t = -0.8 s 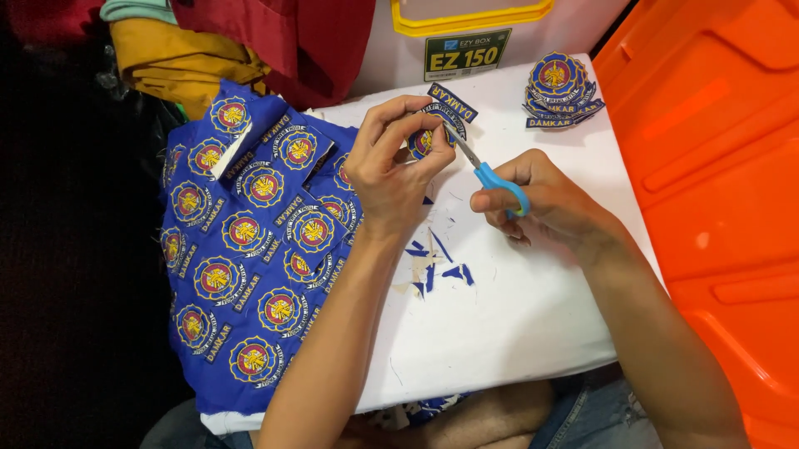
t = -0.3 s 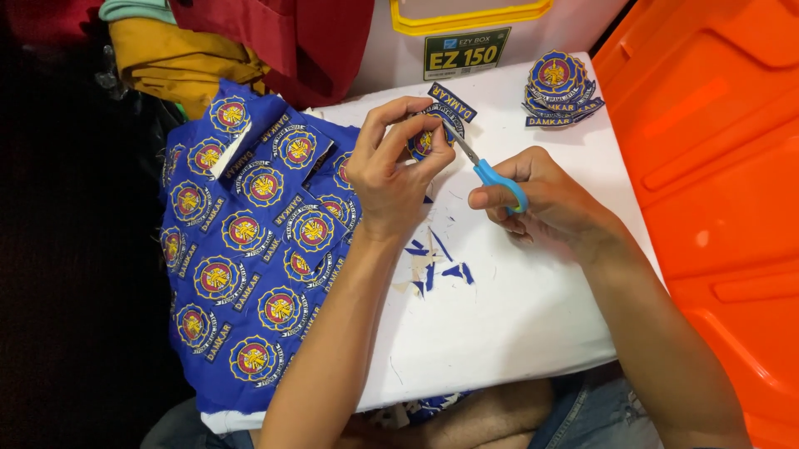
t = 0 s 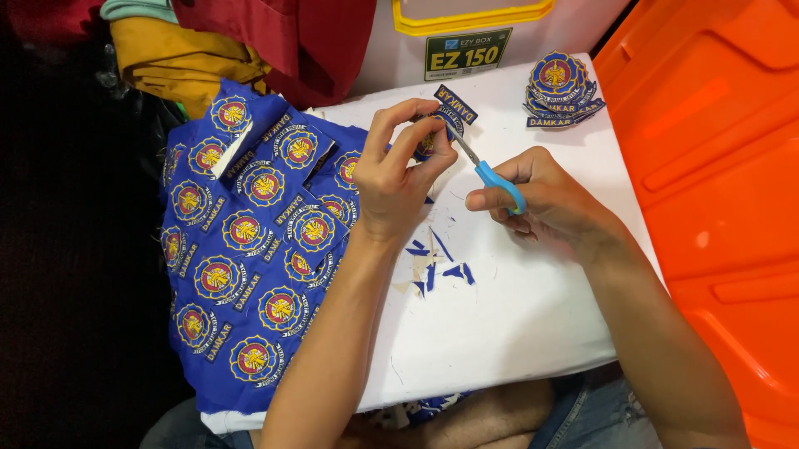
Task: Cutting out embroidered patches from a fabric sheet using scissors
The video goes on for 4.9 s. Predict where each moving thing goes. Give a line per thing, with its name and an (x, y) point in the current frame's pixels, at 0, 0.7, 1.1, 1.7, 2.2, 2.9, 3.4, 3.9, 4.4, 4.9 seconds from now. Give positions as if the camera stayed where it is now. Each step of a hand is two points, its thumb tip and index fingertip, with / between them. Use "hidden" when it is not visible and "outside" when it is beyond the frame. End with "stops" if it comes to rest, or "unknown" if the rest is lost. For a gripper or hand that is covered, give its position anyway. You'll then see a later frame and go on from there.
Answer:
blue-handled scissors: (484, 171) (528, 132) (531, 115) (537, 117) (514, 136) (479, 170) (479, 169) (491, 165) (557, 111) (547, 114)
embroidered DAMKAR patch: (441, 125) (437, 122) (475, 138) (470, 138) (429, 111) (435, 118) (434, 121) (433, 122) (485, 138) (482, 136)
left hand: (433, 121)/(440, 124) (437, 118)/(433, 113) (462, 136)/(459, 131) (478, 157)/(460, 115) (434, 119)/(415, 91) (441, 127)/(432, 110) (441, 129)/(431, 109) (434, 115)/(435, 112) (490, 149)/(475, 120) (475, 146)/(488, 139)
right hand: (472, 204)/(503, 224) (498, 164)/(520, 182) (488, 141)/(528, 152) (489, 140)/(525, 152) (487, 167)/(518, 165) (478, 207)/(487, 228) (483, 204)/(490, 229) (488, 212)/(494, 225) (495, 136)/(524, 138) (495, 140)/(519, 135)

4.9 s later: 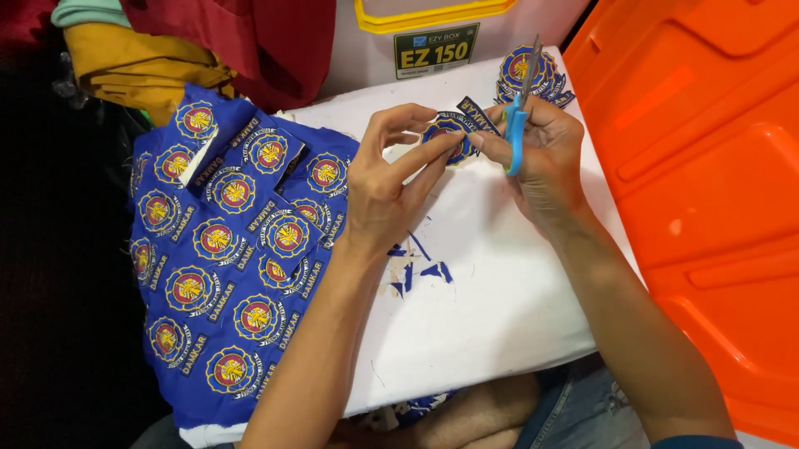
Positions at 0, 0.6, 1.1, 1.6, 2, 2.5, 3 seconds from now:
blue-handled scissors: (519, 109) (483, 137) (454, 154) stops
embroidered DAMKAR patch: (454, 133) (418, 115) (413, 107) stops
left hand: (446, 144)/(458, 137) (423, 125)/(399, 90) (414, 123)/(400, 104) (414, 124)/(399, 100) (419, 127)/(400, 107) (419, 127)/(409, 108) (401, 116)/(402, 111)
right hand: (469, 137)/(493, 131) (449, 176)/(490, 171) (431, 191)/(502, 180) (432, 182)/(497, 174) (437, 178)/(483, 176) (443, 178)/(487, 176) (432, 184)/(496, 173)

